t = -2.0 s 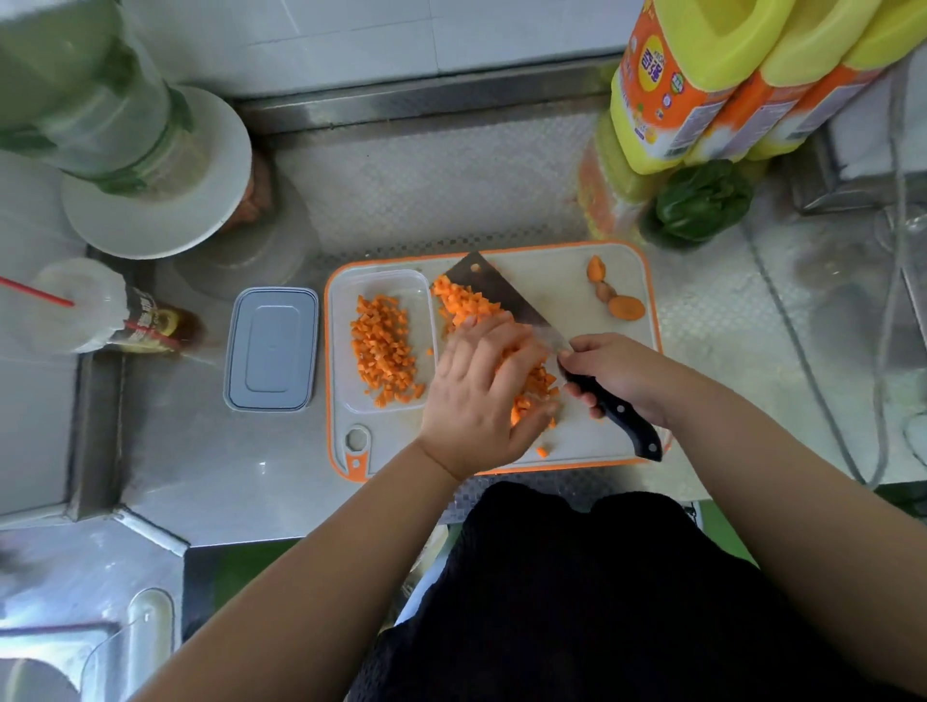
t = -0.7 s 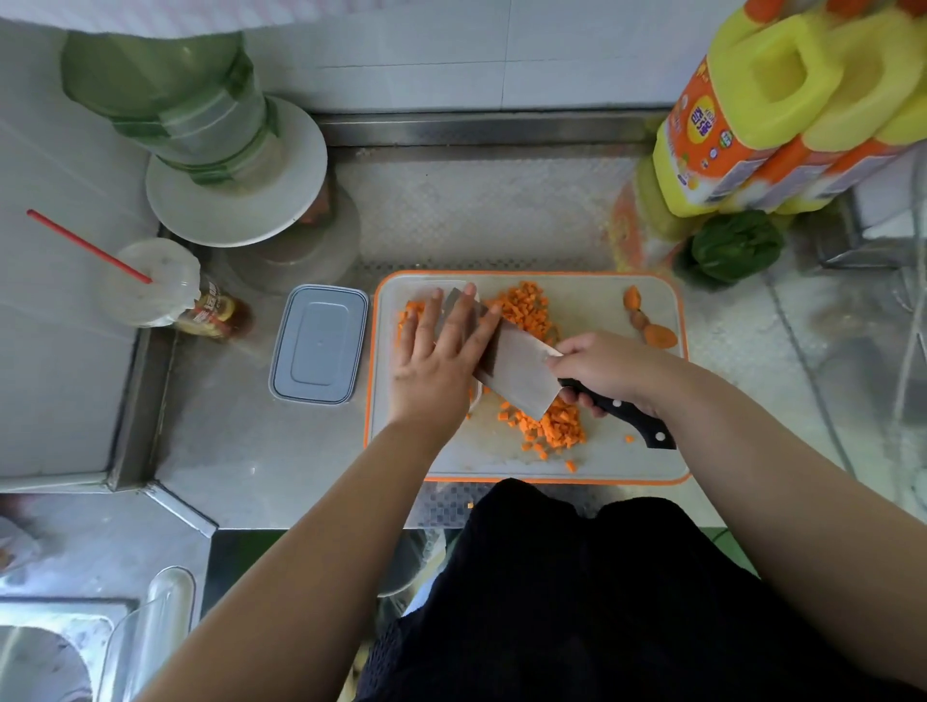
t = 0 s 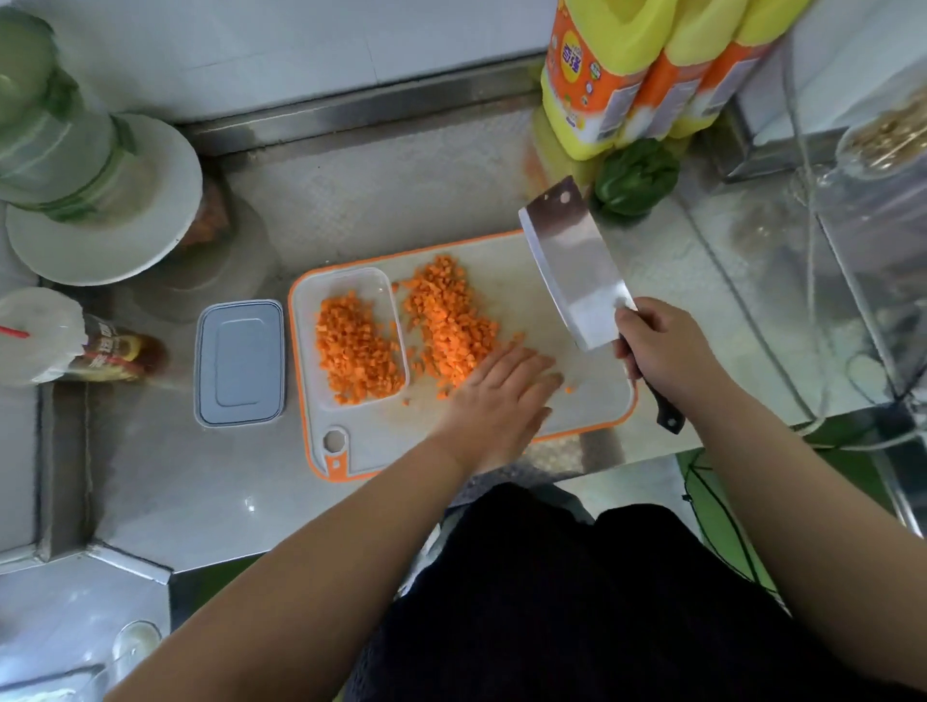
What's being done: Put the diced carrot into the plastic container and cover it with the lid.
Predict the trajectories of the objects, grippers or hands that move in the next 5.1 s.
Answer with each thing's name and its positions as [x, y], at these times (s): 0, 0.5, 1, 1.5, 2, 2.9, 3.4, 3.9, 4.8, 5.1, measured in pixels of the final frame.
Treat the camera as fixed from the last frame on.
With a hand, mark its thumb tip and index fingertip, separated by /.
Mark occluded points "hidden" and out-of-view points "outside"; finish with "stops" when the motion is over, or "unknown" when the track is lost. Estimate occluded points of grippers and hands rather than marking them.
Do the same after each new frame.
cleaver with black handle: [591, 290] [611, 310] [576, 329] [576, 342] [523, 364] [494, 337] [408, 334] [411, 342] [495, 264] [490, 279]
diced carrot: [453, 326] [452, 311] [464, 334] [463, 328] [457, 318] [443, 329] [370, 326] [366, 370] [459, 333] [459, 325]
left hand: [536, 399]/[542, 372] [502, 355]/[513, 347] [501, 421]/[462, 370] [506, 380]/[430, 345] [497, 342]/[456, 318] [490, 374]/[477, 322] [406, 342]/[407, 299] [362, 320]/[359, 325] [441, 321]/[426, 277] [457, 326]/[427, 298]
right hand: [619, 309]/[622, 340] [647, 335]/[646, 361] [608, 346]/[613, 373] [601, 354]/[601, 380] [530, 385]/[529, 408] [500, 359]/[511, 371] [413, 344]/[419, 360] [430, 340]/[432, 361] [524, 293]/[508, 266] [525, 296]/[505, 274]

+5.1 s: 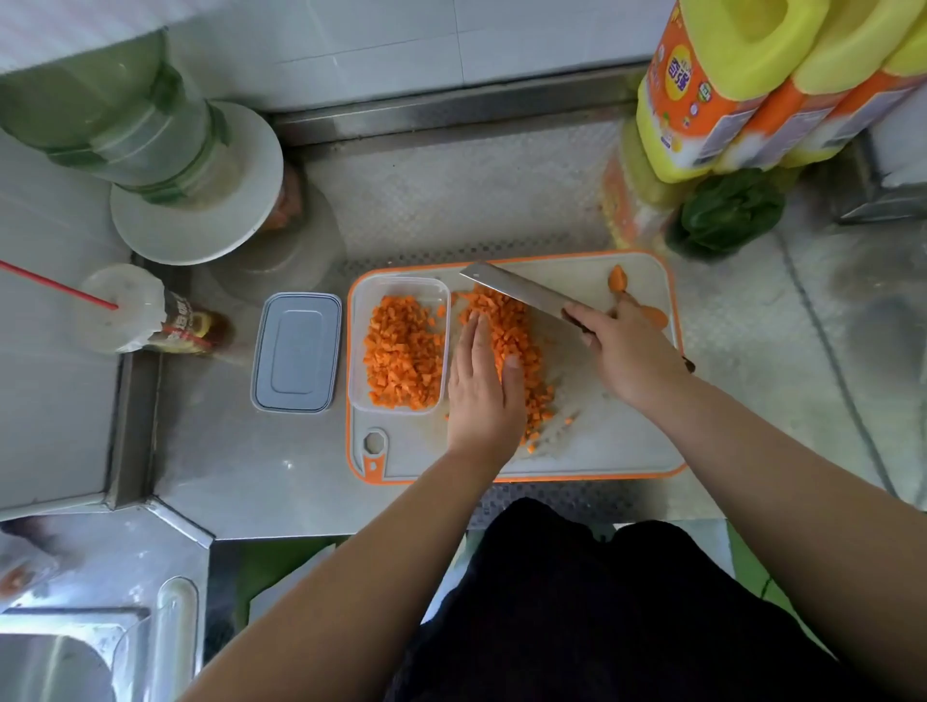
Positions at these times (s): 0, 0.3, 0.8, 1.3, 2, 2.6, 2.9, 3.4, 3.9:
cleaver with black handle: [550, 302] [565, 325] [603, 317] [577, 339] [574, 345] [476, 351] [460, 365] [476, 351] [482, 346]
clear plastic container: [400, 344] [391, 342] [383, 342] stops
diced carrot: [513, 355] [512, 366] [522, 374] [530, 365] [537, 344] [395, 350] [356, 333] [399, 356] [396, 344]
left hand: [509, 353]/[482, 316] [482, 349]/[462, 319] [486, 282]/[454, 266] [510, 310]/[510, 297] [479, 339]/[486, 319] [464, 342]/[450, 310] [425, 322]/[421, 320] [378, 339]/[375, 307] [398, 354]/[367, 318]
right hand: [585, 326]/[566, 299] [606, 347]/[579, 322] [636, 339]/[621, 333] [614, 347]/[596, 358] [611, 362]/[616, 376] [496, 348]/[485, 361] [484, 345]/[474, 361] [522, 340]/[517, 365] [528, 333]/[524, 364]

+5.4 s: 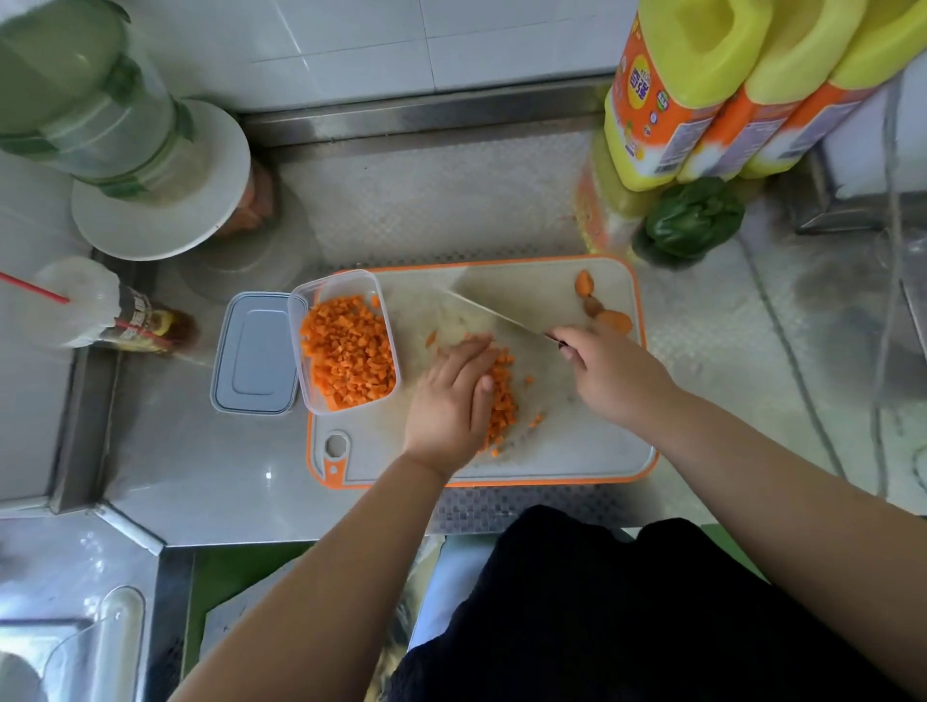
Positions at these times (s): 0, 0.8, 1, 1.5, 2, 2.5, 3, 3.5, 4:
cleaver with black handle: [533, 331] [569, 367] [528, 382] [538, 362] [443, 342] [407, 343] [423, 341] [557, 316] [551, 324]
diced carrot: [348, 350] [348, 350] [348, 350] [502, 361] [349, 336] [372, 370] [348, 335] [346, 348] [346, 348]
left hand: [483, 369]/[490, 350] [468, 374]/[453, 348] [477, 363]/[451, 342] [475, 352]/[475, 323] [452, 353]/[435, 325] [350, 324]/[348, 330] [362, 340]/[352, 305] [475, 350]/[460, 317] [462, 311]/[411, 304]
right hand: [565, 344]/[547, 328] [599, 377]/[599, 405] [550, 391]/[554, 416] [558, 372]/[554, 389] [453, 339]/[453, 368] [432, 335]/[428, 359] [452, 329]/[457, 363] [580, 338]/[580, 318] [580, 346]/[562, 333]

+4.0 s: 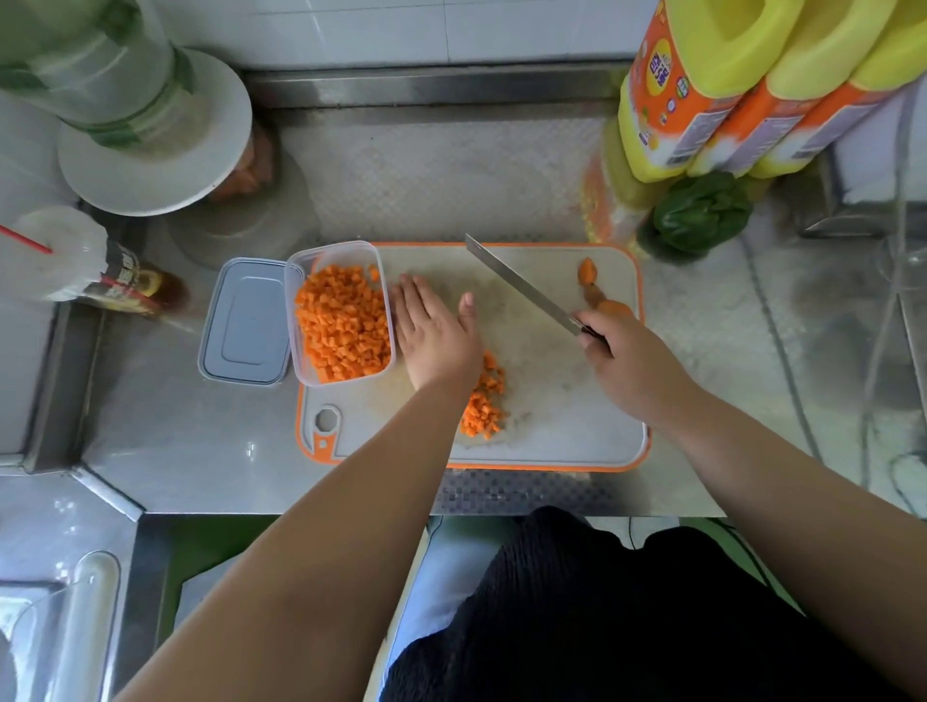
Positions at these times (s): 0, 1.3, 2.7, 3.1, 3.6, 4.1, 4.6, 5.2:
cleaver with black handle: [553, 310] [480, 306] [522, 380] [497, 370] [381, 311] [410, 295] [394, 289] [536, 299]
clear plastic container: [340, 314] [332, 296] stops
diced carrot: [343, 321] [334, 304] [336, 307] [336, 307] [335, 289] [355, 290] [354, 301] [333, 301]
left hand: [463, 292]/[411, 281] [347, 369]/[349, 360] [501, 359]/[464, 332] [501, 334]/[483, 309] [362, 262]/[357, 262] [342, 296]/[346, 250] [332, 331]/[334, 249] [375, 316]/[387, 305]
right hand: [581, 334]/[563, 320] [525, 321]/[504, 302] [535, 396]/[537, 417] [514, 399]/[511, 415] [389, 335]/[383, 353] [434, 319]/[435, 343] [429, 342]/[426, 348] [562, 316]/[564, 337]

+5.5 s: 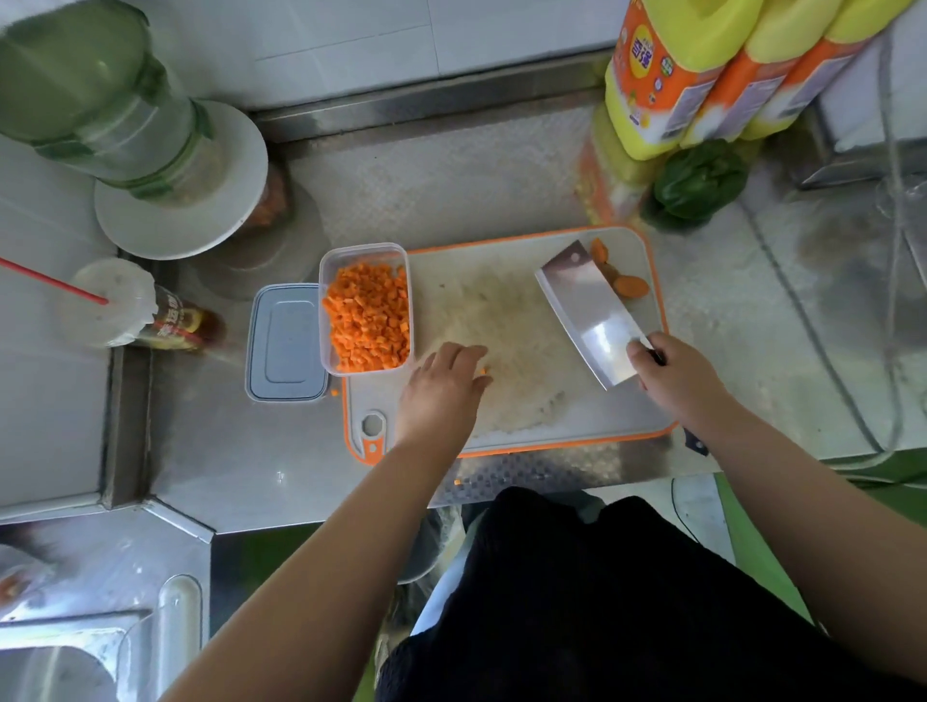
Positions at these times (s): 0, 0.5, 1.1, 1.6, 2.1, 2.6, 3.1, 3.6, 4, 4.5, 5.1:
cleaver with black handle: [601, 330] [589, 331] [532, 313] [517, 322] [477, 320] stops
blue-grey plastic lid: [287, 342] [287, 342] [287, 342] [287, 342] [287, 339] [254, 302] [366, 305] [364, 302] [368, 306] [370, 303] [377, 299]
left hand: [480, 373]/[477, 350] [462, 383]/[469, 368] [407, 344]/[409, 337] [330, 399]/[327, 387] [332, 379]/[298, 369] [210, 347]/[208, 340] [297, 358]/[317, 351] [324, 349]/[327, 329] [340, 353]/[328, 355] [341, 348]/[338, 359] [349, 344]/[341, 330]
right hand: [630, 342]/[643, 369] [613, 346]/[625, 372] [562, 354]/[555, 326] [539, 361]/[537, 339] [446, 348]/[444, 327] [420, 326]/[414, 315] [388, 323]/[423, 291] [379, 334]/[400, 307] [397, 327]/[410, 343] [398, 326]/[417, 345] [412, 307]/[420, 320]

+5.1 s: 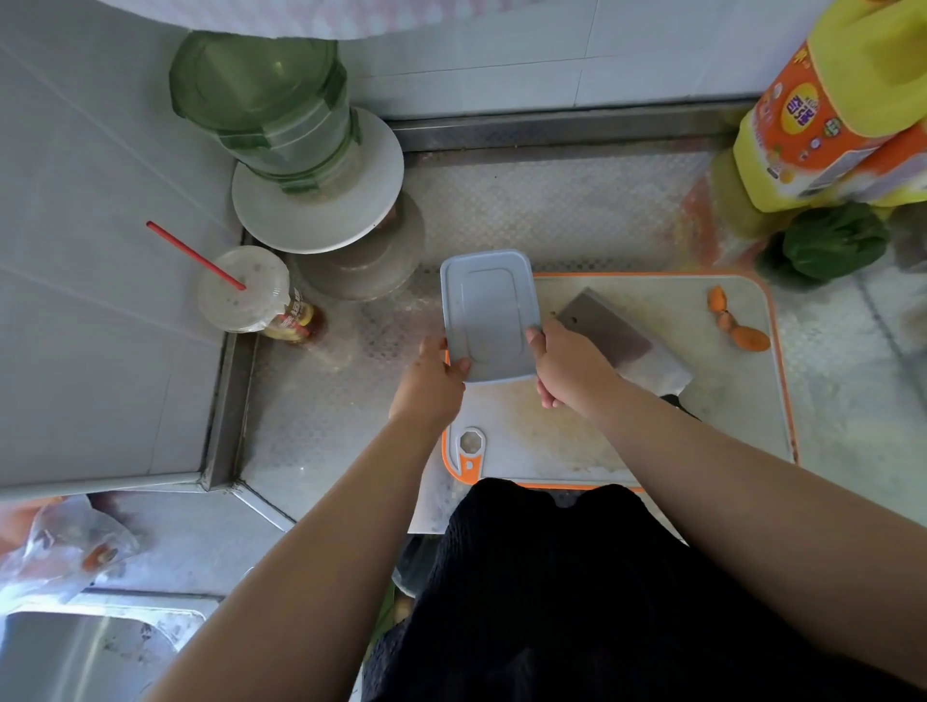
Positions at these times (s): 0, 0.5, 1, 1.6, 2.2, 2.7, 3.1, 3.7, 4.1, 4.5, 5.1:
cleaver with black handle: [642, 358] [642, 358] [642, 358] [642, 358] [642, 358] [642, 358] [642, 358] [642, 358] [650, 363] [675, 363] [709, 397]
left hand: [459, 358]/[449, 342] [460, 357]/[443, 313] [460, 356]/[447, 330] [459, 257]/[455, 267] [450, 257]/[443, 250] [448, 279]/[446, 254] [447, 282]/[445, 252] [420, 397]/[426, 379] [424, 409]/[424, 402] [519, 441]/[536, 435] [622, 341]/[645, 345]
right hand: [535, 330]/[535, 344] [530, 355]/[535, 348] [529, 338]/[539, 337] [520, 250]/[513, 262] [525, 248]/[531, 266] [533, 353]/[533, 325] [531, 356]/[533, 328] [624, 366]/[636, 348] [643, 396]/[664, 372] [659, 395]/[667, 371] [704, 394]/[731, 375]

